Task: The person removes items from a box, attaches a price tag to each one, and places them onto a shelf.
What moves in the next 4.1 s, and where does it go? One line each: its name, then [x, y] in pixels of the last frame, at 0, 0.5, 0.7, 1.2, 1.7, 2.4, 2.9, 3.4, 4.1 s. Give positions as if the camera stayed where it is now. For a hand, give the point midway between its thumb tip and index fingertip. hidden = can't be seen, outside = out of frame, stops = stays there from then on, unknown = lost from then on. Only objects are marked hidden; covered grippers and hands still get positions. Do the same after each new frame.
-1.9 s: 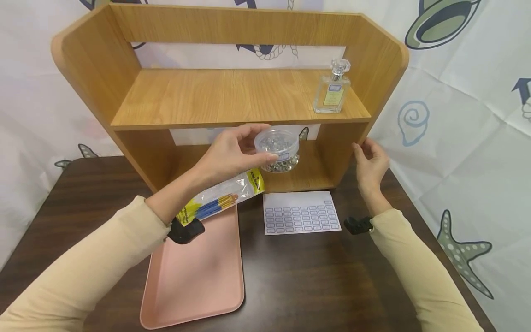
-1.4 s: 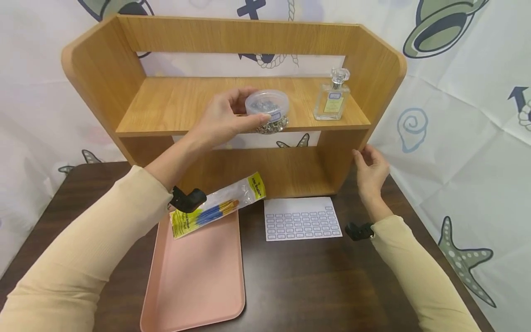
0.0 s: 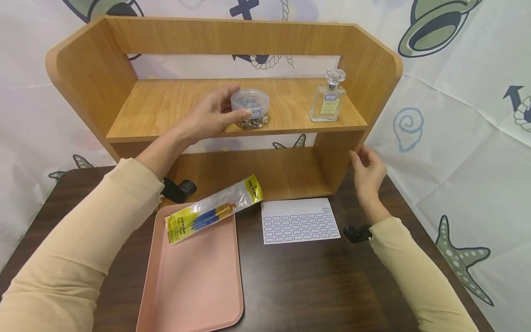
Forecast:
left hand: [237, 100] [237, 100] [237, 100] [236, 100] [236, 99] [224, 98] [180, 160] [147, 208] [150, 218]

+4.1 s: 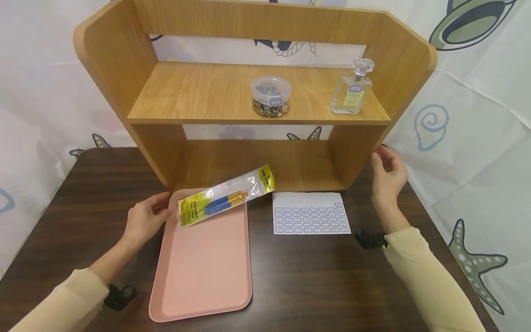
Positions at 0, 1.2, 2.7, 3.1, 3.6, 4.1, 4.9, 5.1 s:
packet of blue paintbrushes: [227, 196] [227, 196] [225, 201] [229, 209] [245, 222] [265, 238] [286, 247] [295, 251]
right hand: [368, 151] [277, 190] [255, 195] [259, 207] [274, 236] [301, 258] [321, 268] [328, 269]

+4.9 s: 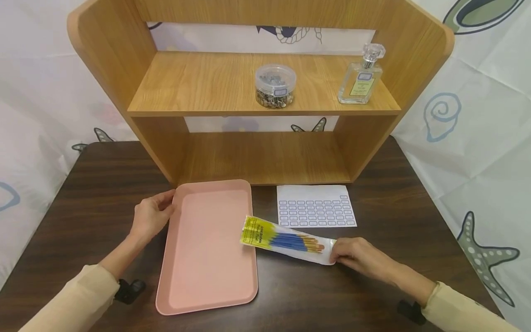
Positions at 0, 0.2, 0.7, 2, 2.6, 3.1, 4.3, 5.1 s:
packet of blue paintbrushes: [290, 242] [300, 245] [310, 254] stops
left hand: [168, 198] [169, 198] [169, 198] [168, 198] [169, 198] [169, 198] [180, 181] [268, 195]
right hand: [327, 263] [334, 263] [347, 262] [348, 202] [340, 192] [339, 193] [341, 191] [346, 191]

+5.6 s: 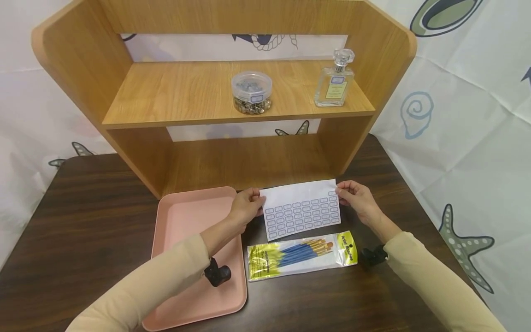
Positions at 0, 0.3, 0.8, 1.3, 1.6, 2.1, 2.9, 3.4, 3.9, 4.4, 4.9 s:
white sheet of price labels: [300, 209] [296, 205] [292, 205] [283, 208] [284, 208] [284, 209] [285, 211] stops
small blue-bordered price label: [332, 193] [329, 192] [324, 191] [317, 189] [316, 189] [315, 192] stops
left hand: [259, 197] [252, 189] [274, 179] [304, 190] stops
right hand: [329, 188] [326, 188] [321, 188] [314, 188] [314, 188] [314, 189] [313, 189] stops

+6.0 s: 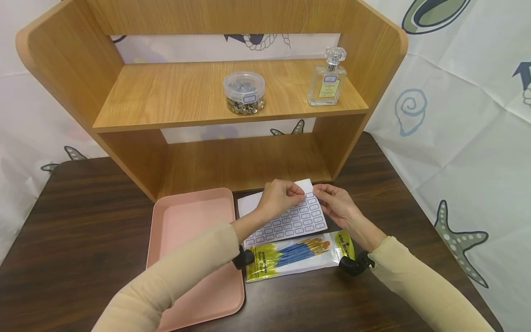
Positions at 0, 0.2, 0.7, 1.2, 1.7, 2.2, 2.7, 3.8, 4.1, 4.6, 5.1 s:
white sheet of price labels: [281, 213] [282, 213] [280, 212] [284, 209] [295, 211] stops
small blue-bordered price label: [309, 195] [310, 194] [309, 195] [307, 197] [295, 205] [287, 212] [286, 221] [287, 249] [287, 252] stops
left hand: [297, 197] [298, 196] [299, 197] [296, 197] [284, 208] [276, 214] [273, 225] [275, 252] stops
right hand: [307, 190] [307, 190] [307, 190] [311, 190] [320, 191] [319, 194] [285, 218] [286, 248] stops

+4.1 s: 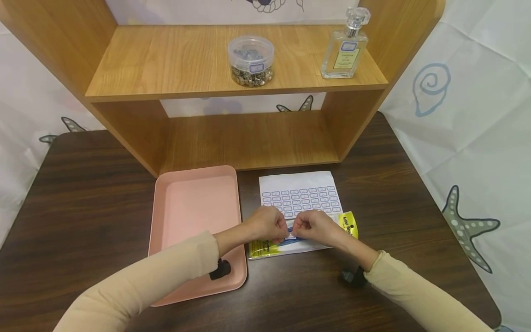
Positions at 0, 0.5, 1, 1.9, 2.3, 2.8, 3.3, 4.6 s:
right hand: [290, 233] [288, 234] [287, 234] [288, 233] [295, 224] [349, 138] [367, 113] [362, 115]

